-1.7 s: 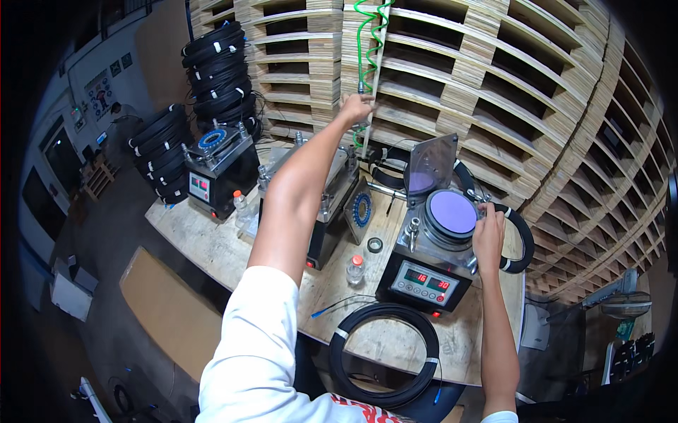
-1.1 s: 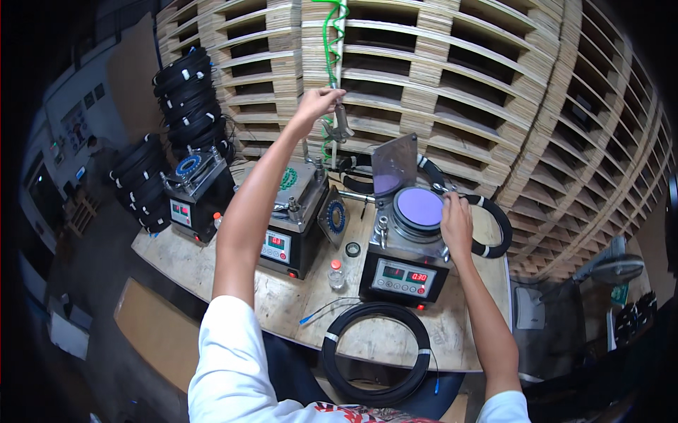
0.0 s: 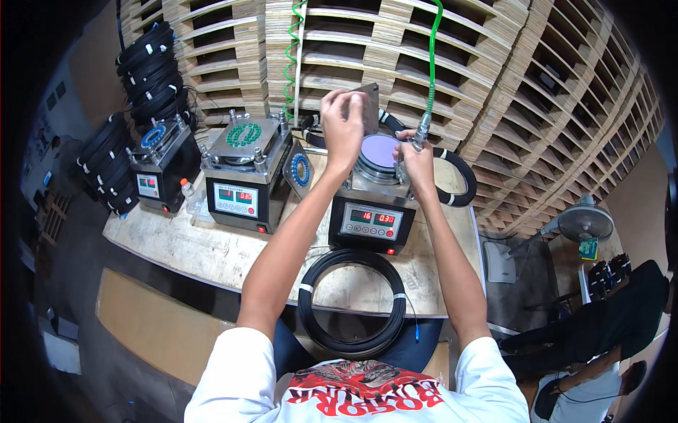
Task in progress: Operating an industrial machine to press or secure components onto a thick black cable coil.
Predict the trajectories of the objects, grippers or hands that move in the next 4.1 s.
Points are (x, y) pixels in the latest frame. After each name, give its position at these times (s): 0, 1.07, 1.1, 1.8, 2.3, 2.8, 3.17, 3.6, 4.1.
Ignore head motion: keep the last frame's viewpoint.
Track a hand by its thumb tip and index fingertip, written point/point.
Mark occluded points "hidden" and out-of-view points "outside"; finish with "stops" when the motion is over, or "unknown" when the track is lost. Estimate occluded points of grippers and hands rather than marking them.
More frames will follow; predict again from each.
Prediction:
metal air blow gun on green hose: (414, 146) (394, 139) (396, 138) (389, 135) (399, 121) (435, 141) (442, 148) (440, 141) (426, 129)
purple polishing disc: (380, 150) (380, 150) (380, 150) (380, 150) (380, 150) (380, 150) (392, 154) (392, 150) (381, 127)
left hand: (358, 98)/(362, 97) (342, 140)/(339, 134) (343, 140)/(340, 135) (340, 144)/(333, 136) (341, 146)/(338, 127) (357, 138)/(356, 117) (372, 163)/(392, 151) (374, 167)/(395, 167) (362, 144)/(379, 137)
right hand: (403, 144)/(397, 138) (385, 135)/(382, 129) (387, 134)/(385, 128) (374, 134)/(374, 127) (393, 110)/(394, 104) (425, 134)/(424, 126) (431, 144)/(429, 136) (429, 139)/(427, 133) (412, 131)/(411, 124)

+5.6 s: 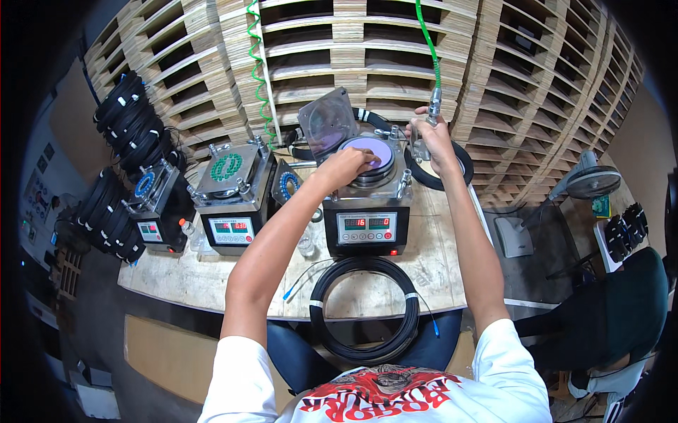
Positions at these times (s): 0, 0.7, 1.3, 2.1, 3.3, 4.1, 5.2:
metal air blow gun on green hose: (428, 124) (396, 126) (255, 96) (258, 129) (261, 116) stops
clear bottle with orange cap: (307, 244) (307, 244) (307, 244) (307, 244) (362, 124) (355, 141) (349, 128)
left hand: (371, 166)/(376, 159) (365, 126)/(370, 120) (241, 63)/(250, 65) (267, 103)/(266, 96) (361, 129)/(351, 119) (332, 152)/(316, 129) (351, 124)/(344, 119)
right hand: (414, 119)/(415, 112) (381, 136)/(372, 137) (395, 146)/(390, 136) (399, 153)/(392, 140) (359, 147)/(363, 120) (350, 131)/(342, 130) (350, 143)/(355, 121)

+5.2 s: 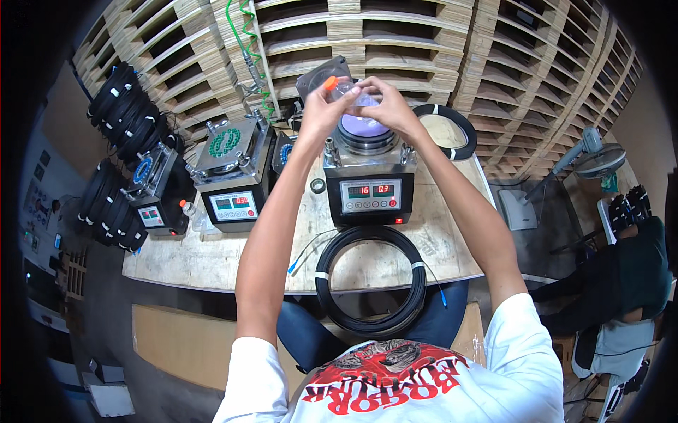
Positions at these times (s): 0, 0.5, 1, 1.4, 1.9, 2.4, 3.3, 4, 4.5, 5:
clear bottle with orange cap: (349, 93) (292, 181) (307, 209) stops
square metal fixture plate with green sockets: (320, 81) (320, 81) (320, 81) (333, 86) (368, 95) (365, 109) (365, 124) stops
left hand: (351, 90)/(343, 87) (302, 170)/(288, 167) (316, 161)/(301, 147) (323, 117)/(322, 111) (347, 123)/(334, 88) (332, 120)/(327, 109) (338, 159)/(318, 121) (356, 98)/(347, 83) (331, 113)/(331, 98) (317, 238)/(320, 229)
right hand: (350, 110)/(354, 88) (383, 105)/(383, 96) (389, 105)/(390, 99) (382, 100)/(381, 98) (395, 93)/(394, 91) (394, 117)/(395, 107) (401, 155)/(406, 125) (376, 92)/(379, 81) (413, 112)/(409, 97) (419, 260)/(413, 252)

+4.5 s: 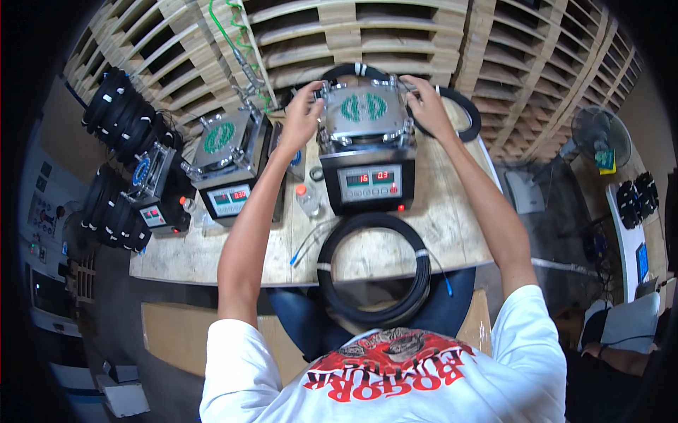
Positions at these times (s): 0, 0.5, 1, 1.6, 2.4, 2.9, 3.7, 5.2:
black cable coil with blue connectors: (373, 270) (373, 270) (369, 269) (363, 275) (192, 218) (195, 177) (199, 170) (186, 166)
left hand: (322, 101)/(322, 85) (317, 230)/(320, 220) (339, 243)/(323, 228) (330, 258)/(318, 246) (175, 181)/(177, 183) (179, 160)/(184, 165) (179, 171)/(184, 162) (197, 111)/(206, 112)
right hand: (411, 94)/(405, 79) (423, 247)/(417, 239) (427, 246)/(431, 237) (402, 245)/(415, 225) (231, 146)/(255, 132) (247, 139)/(263, 138) (290, 138)/(295, 135) (232, 117)/(234, 113)

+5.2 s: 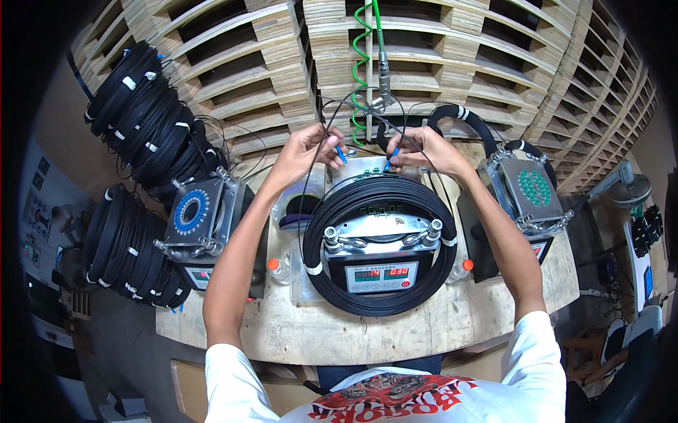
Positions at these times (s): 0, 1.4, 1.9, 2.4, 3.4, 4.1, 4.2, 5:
left hand: (335, 138)/(342, 142) (356, 156)/(360, 154) (359, 164)/(364, 156) (363, 171)/(366, 165) (365, 173)/(364, 167) (363, 174)/(361, 163) (367, 174)/(375, 152) (359, 180)/(369, 155)
right hand: (392, 161)/(390, 155) (394, 166)/(389, 161) (386, 174)/(390, 163) (386, 176)/(390, 168) (387, 173)/(389, 168) (391, 169)/(390, 165) (394, 146)/(392, 138) (401, 135)/(409, 145)

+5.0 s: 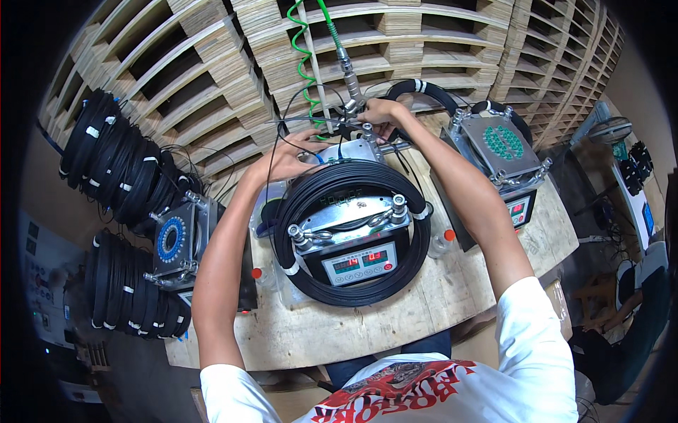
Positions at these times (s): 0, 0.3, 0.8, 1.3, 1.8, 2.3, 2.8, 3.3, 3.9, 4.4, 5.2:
left hand: (321, 172)/(327, 146) (319, 172)/(326, 145) (320, 173)/(329, 146) (322, 169)/(331, 143) (324, 139)/(323, 140) (281, 135)/(287, 143) (271, 140)/(278, 145) (270, 142)/(274, 138) (346, 243)/(324, 232) (294, 231)/(285, 232) (293, 244)/(284, 242)
right hand: (357, 120)/(368, 128) (371, 119)/(370, 119) (366, 120)/(365, 119) (368, 115)/(365, 113) (402, 123)/(402, 112) (409, 140)/(407, 125) (409, 142)/(406, 130) (411, 143)/(406, 132) stops

